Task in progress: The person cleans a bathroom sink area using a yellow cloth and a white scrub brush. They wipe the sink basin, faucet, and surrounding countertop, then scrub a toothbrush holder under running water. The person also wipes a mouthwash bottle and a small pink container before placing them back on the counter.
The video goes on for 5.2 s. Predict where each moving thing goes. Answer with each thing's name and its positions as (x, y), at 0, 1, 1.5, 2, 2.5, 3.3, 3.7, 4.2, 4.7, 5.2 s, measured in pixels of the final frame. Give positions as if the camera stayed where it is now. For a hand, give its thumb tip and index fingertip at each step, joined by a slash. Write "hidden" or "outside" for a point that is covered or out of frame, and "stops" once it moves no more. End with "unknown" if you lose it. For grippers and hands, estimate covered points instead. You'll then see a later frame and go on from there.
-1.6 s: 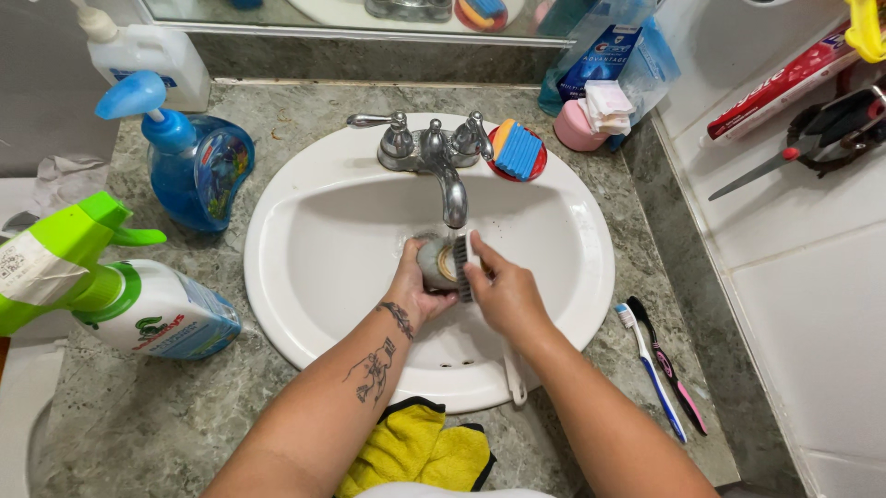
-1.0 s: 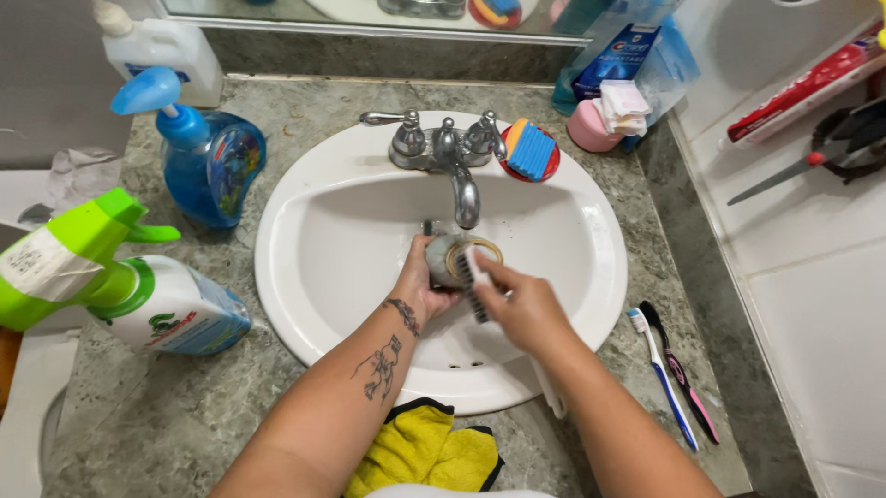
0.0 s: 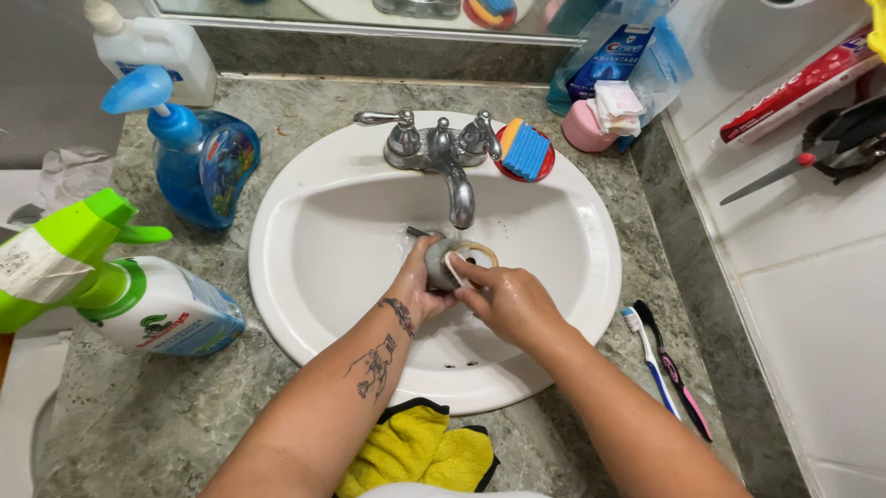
white scrub brush: (461, 279) (484, 286) (492, 285) (491, 274) (483, 273) (498, 286) (485, 286) (477, 275) (472, 280) (486, 301)
left hand: (434, 233)/(458, 248) (444, 244)/(472, 266) (440, 242)/(462, 260) (433, 236)/(449, 250) (433, 233)/(453, 244) (427, 228)/(447, 247) (423, 225)/(449, 243) (432, 230)/(460, 251) (434, 231)/(459, 248) (421, 224)/(448, 245)
right hand: (463, 288)/(456, 254) (482, 286)/(485, 253) (486, 282)/(486, 251) (482, 272)/(484, 238) (480, 266)/(482, 235) (484, 274)/(491, 247) (482, 270)/(489, 241) (474, 263)/(482, 233) (468, 269)/(475, 241) (477, 280)/(489, 249)

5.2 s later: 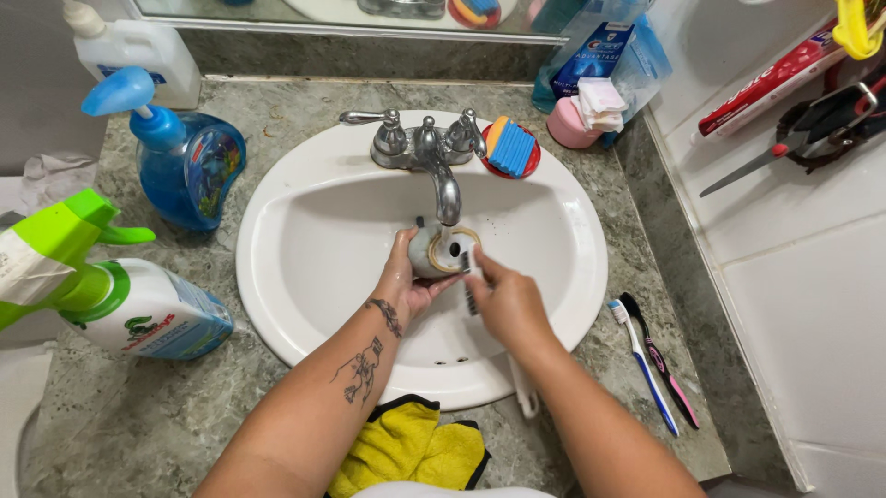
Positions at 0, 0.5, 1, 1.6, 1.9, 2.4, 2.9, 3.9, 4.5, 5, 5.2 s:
gray ceramic toothbrush holder: (442, 252) (445, 257) (445, 266) (450, 271) (441, 274) (455, 257) (445, 255) (427, 254) (443, 243) (431, 246) (420, 244)
white scrub brush: (476, 299) (487, 280) (484, 278) (498, 274) (463, 266) (513, 279) (489, 289) (427, 310) stops
left hand: (413, 226)/(439, 246) (427, 228)/(438, 245) (442, 264)/(447, 252) (458, 274)/(446, 242) (464, 291)/(443, 237) (454, 291)/(439, 226) (437, 295)/(438, 225) (424, 282)/(425, 219) (436, 227)/(425, 237) (407, 226)/(427, 233) (385, 217)/(398, 216)
right hand: (468, 279)/(479, 249) (481, 259)/(491, 234) (475, 258)/(484, 231) (488, 255)/(495, 225) (461, 281)/(453, 242) (508, 266)/(514, 236) (482, 249)/(492, 226) (469, 213)/(446, 215) (442, 239)/(460, 212) (460, 202)/(449, 207) (457, 212)/(446, 212)

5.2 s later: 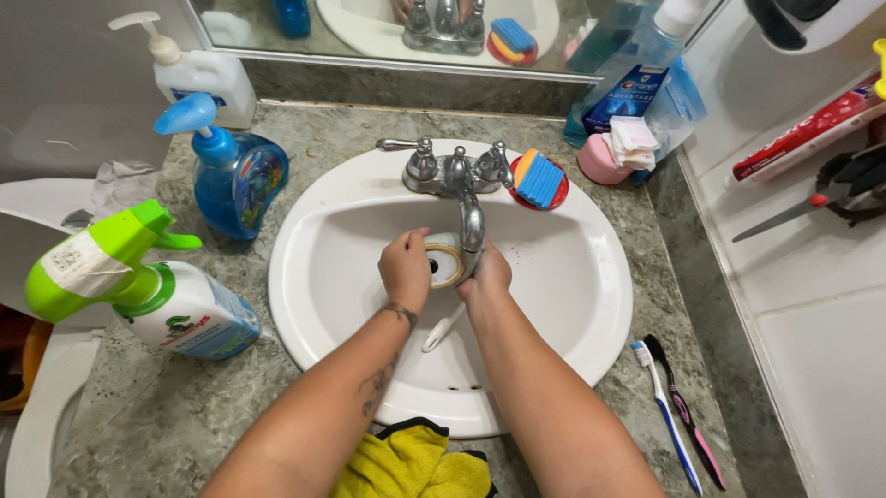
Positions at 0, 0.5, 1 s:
gray ceramic toothbrush holder: (444, 263) (450, 265) (460, 283)
left hand: (413, 235)/(425, 235) (425, 243)/(434, 238) (435, 230)/(444, 251)
right hand: (483, 234)/(472, 233) (458, 231)/(456, 231) (454, 293)/(483, 242)

